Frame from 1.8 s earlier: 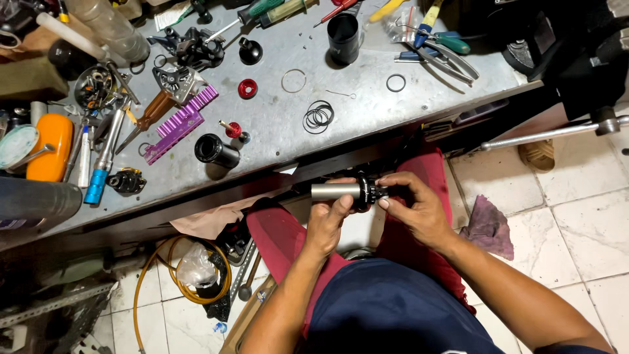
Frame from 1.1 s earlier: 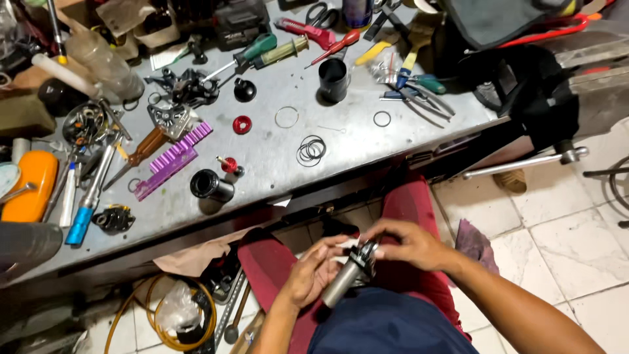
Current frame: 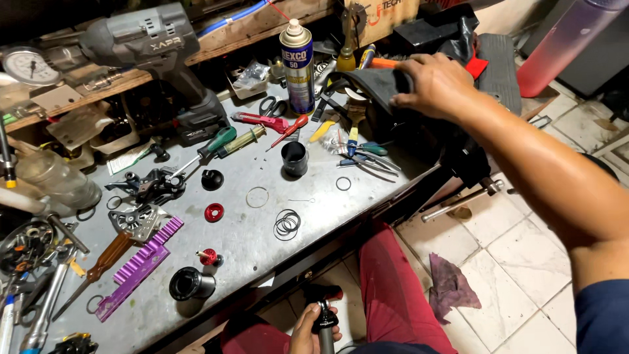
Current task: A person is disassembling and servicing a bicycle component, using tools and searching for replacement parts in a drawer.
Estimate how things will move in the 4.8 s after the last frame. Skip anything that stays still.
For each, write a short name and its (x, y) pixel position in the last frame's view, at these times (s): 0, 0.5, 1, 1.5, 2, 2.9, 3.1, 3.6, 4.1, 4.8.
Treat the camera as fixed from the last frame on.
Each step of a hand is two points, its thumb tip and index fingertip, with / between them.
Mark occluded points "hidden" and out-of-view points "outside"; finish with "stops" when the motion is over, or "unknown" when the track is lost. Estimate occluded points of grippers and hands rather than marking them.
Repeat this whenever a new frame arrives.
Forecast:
bicycle shock body with black eyelet head: (325, 327) (326, 325) (340, 316) (331, 327) (318, 312) (298, 316) (289, 315) (308, 326) (327, 344) (325, 347)
blue T-handle hex key: hidden (375, 146) (375, 146) (381, 138) (408, 222) (374, 294) (371, 293) (372, 296) (357, 301) (353, 296)
left hand: (317, 306)/(327, 309) (318, 304)/(326, 306) (330, 292)/(344, 288) (321, 304)/(332, 303) (305, 296)/(312, 291) (284, 304)/(291, 292) (285, 311)/(288, 295) (298, 309)/(305, 304) (317, 314)/(328, 311) (313, 315)/(324, 314)
right hand: (392, 99)/(396, 72) (420, 56)/(425, 54) (396, 142)/(375, 140) (387, 152)/(389, 135) (417, 229)/(424, 219) (388, 301)/(392, 293) (387, 302)/(382, 289) (386, 301)/(393, 296) (359, 295)/(344, 299) (354, 305)/(347, 301)

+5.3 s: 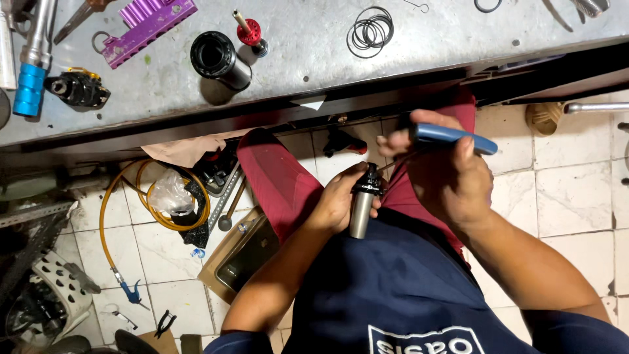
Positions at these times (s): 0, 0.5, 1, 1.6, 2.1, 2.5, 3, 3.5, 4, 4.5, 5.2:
bicycle shock body with black eyelet head: (364, 202) (346, 194) (346, 176) (343, 160) (345, 40) (354, 46) (338, 35) (339, 38) (331, 32) (352, 60) (330, 48)
blue T-handle hex key: (432, 143) (427, 158) (419, 206) (422, 183) (461, 45) (427, 53) (462, 83) (421, 52) (468, 46) (448, 98) (419, 63)
left hand: (364, 165)/(376, 174) (346, 163)/(353, 169) (347, 167)/(348, 166) (355, 154)/(349, 134) (367, 48)/(353, 6) (375, 50)/(362, 13) (362, 40)/(350, 6) (359, 38)/(348, 5) (356, 37)/(343, 4) (378, 57)/(365, 23) (352, 51)/(337, 18)
right hand: (472, 141)/(429, 116) (441, 182)/(420, 165) (402, 200)/(398, 199) (412, 183)/(412, 180) (455, 60)/(446, 44) (451, 60)/(450, 59) (442, 76)/(434, 84) (436, 61)/(438, 54) (444, 68)/(445, 61) (438, 92)/(438, 89) (448, 74)/(430, 48)

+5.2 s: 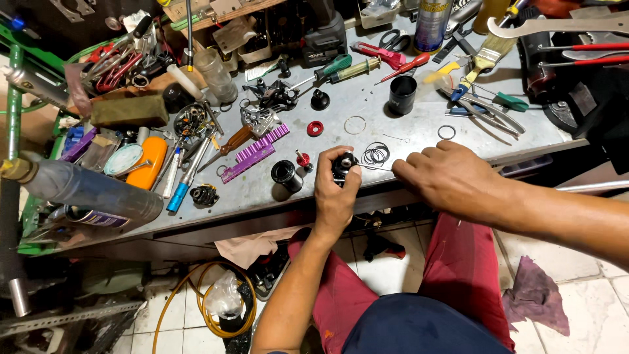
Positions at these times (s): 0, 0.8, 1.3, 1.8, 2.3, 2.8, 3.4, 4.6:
bicycle shock body with black eyelet head: (343, 167) (368, 191) (373, 225) (368, 255) (364, 258) (360, 250) (355, 249) (371, 187)
blue T-handle hex key: (398, 172) (387, 177) (431, 205) (443, 274) (434, 266) (434, 264) (425, 267) (397, 131)
left hand: (355, 168)/(346, 153) (370, 193)/(370, 178) (360, 211)/(370, 201) (356, 240)/(368, 234) (359, 245)/(365, 240) (365, 248)/(365, 237) (364, 248)/(363, 238) (356, 167)/(359, 163)
right hand: (416, 176)/(403, 164) (382, 188)/(388, 187) (416, 198)/(405, 203) (434, 276)/(431, 290) (438, 277)/(431, 265) (436, 270)/(430, 263) (438, 286)/(421, 261) (392, 115)/(398, 102)

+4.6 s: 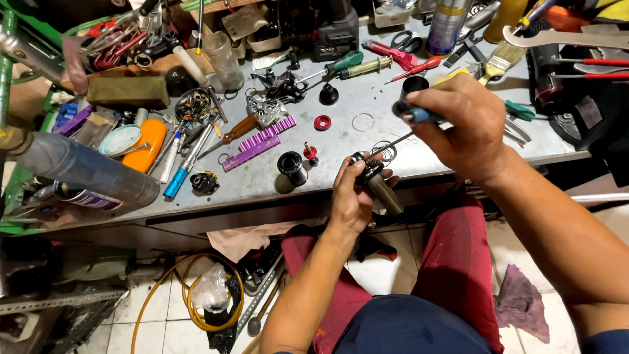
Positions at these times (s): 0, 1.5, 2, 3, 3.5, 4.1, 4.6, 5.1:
bicycle shock body with black eyelet head: (376, 183) (377, 190) (373, 220) (372, 232) (366, 230) (362, 232) (343, 230) (328, 233)
blue T-handle hex key: (413, 126) (447, 172) (446, 202) (439, 216) (441, 218) (436, 226) (427, 237) (415, 241)
left hand: (363, 162)/(366, 159) (372, 185)/(370, 171) (364, 217)/(367, 204) (371, 230)/(371, 218) (375, 229)/(369, 216) (370, 231)/(366, 218) (351, 230)/(346, 218) (336, 233)/(330, 221)
right hand: (409, 110)/(417, 97) (454, 157)/(457, 153) (453, 185)/(456, 181) (444, 199)/(448, 196) (450, 203)/(457, 199) (447, 236)/(445, 219) (457, 219)/(448, 197) (446, 253)/(430, 225)

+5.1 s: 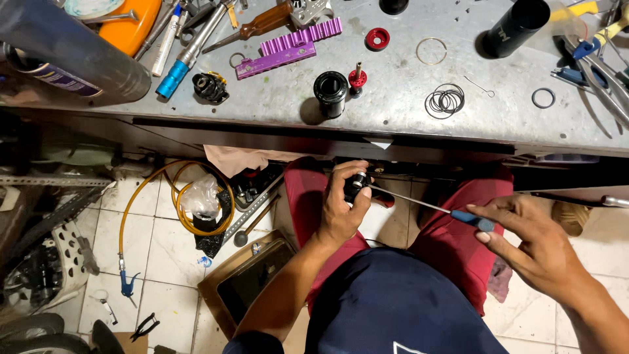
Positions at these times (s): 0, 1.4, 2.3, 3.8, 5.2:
bicycle shock body with black eyelet head: (356, 186) (360, 190) (354, 193) (358, 193) (364, 200)
right hand: (485, 236)/(474, 201) (491, 227)/(493, 188) (480, 239)/(476, 221) (480, 231)/(483, 216) (494, 227)/(497, 213)

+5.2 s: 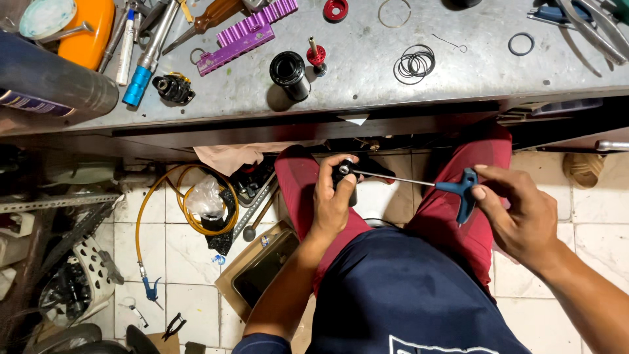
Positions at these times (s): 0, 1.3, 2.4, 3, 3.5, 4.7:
bicycle shock body with black eyelet head: (345, 180) (353, 195) (361, 199) (359, 201) (359, 201) (360, 214)
blue T-handle hex key: (439, 186) (474, 187) (440, 211) (433, 215) (438, 211) outside
left hand: (350, 176)/(350, 160) (345, 177)/(356, 167) (364, 187)/(371, 177) (363, 188)/(369, 181) (364, 186)/(370, 178) (368, 193)/(373, 187)
right hand: (480, 191)/(482, 175) (494, 200)/(496, 189) (456, 230)/(451, 212) (451, 233)/(434, 216) (448, 237)/(438, 213) outside

